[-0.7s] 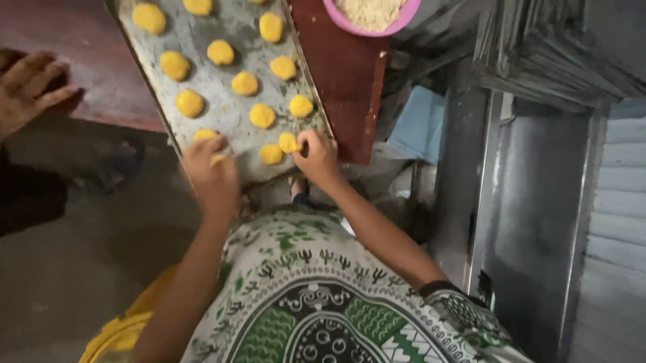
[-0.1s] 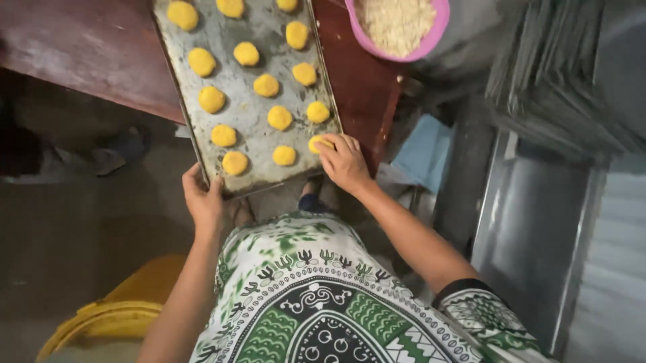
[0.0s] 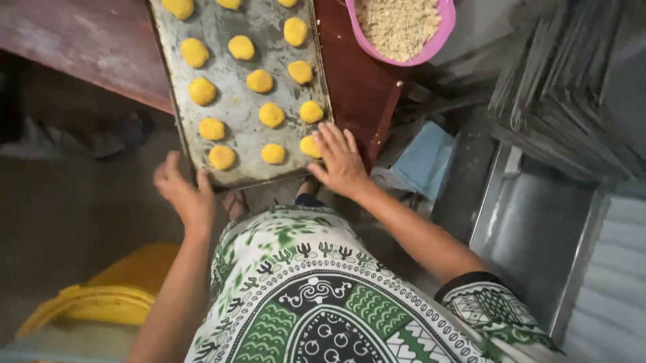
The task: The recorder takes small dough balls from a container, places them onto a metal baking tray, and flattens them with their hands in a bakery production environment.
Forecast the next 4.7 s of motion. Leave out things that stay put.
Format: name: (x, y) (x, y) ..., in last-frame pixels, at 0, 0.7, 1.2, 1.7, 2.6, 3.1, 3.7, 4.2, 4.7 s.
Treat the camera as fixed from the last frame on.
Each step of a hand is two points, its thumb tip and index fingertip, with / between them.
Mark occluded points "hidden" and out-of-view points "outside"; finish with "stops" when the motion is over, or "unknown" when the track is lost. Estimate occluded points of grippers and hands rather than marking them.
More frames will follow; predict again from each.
left hand: (207, 167)/(196, 161) (298, 194)/(283, 155) (300, 191)/(281, 146) (300, 158)/(279, 112) (291, 129)/(262, 80) (278, 105)/(246, 56) (230, 68)/(199, 21) (194, 51)/(165, 6) (236, 150)/(206, 109)
right hand: (313, 171)/(316, 139) (294, 158)/(303, 111) (285, 120)/(295, 71) (285, 114)/(286, 70) (273, 44)/outside (267, 48)/outside (236, 59)/(227, 13) (227, 103)/(217, 59) (225, 119)/(206, 74)

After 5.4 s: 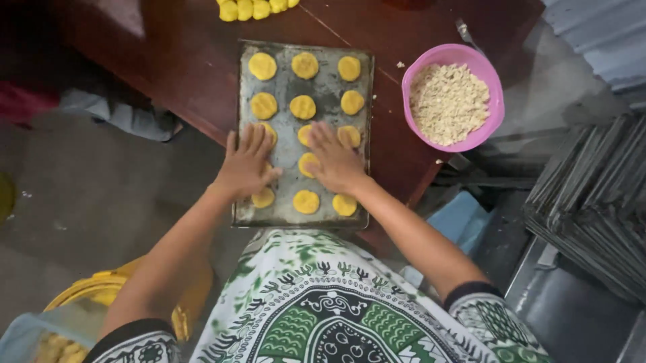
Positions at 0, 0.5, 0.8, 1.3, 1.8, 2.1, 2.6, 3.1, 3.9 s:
metal baking tray: (304, 133) (304, 133) (304, 133) (304, 133) (304, 133) (304, 133) (332, 113) (319, 102) (319, 102)
left hand: (281, 173)/(266, 132) (296, 222)/(283, 183) (294, 222)/(282, 184) (283, 233)/(294, 204) (300, 218)/(308, 192) (299, 224)/(307, 196) (308, 227)/(313, 185) (354, 180)/(346, 137) (244, 187)/(211, 168)
right hand: (309, 163)/(313, 129) (323, 167)/(321, 142) (340, 174)/(338, 152) (366, 247)/(373, 209) (364, 234)/(367, 200) (361, 228)/(363, 194) (348, 217)/(356, 180) (364, 159)/(378, 127) (336, 91)/(351, 54)

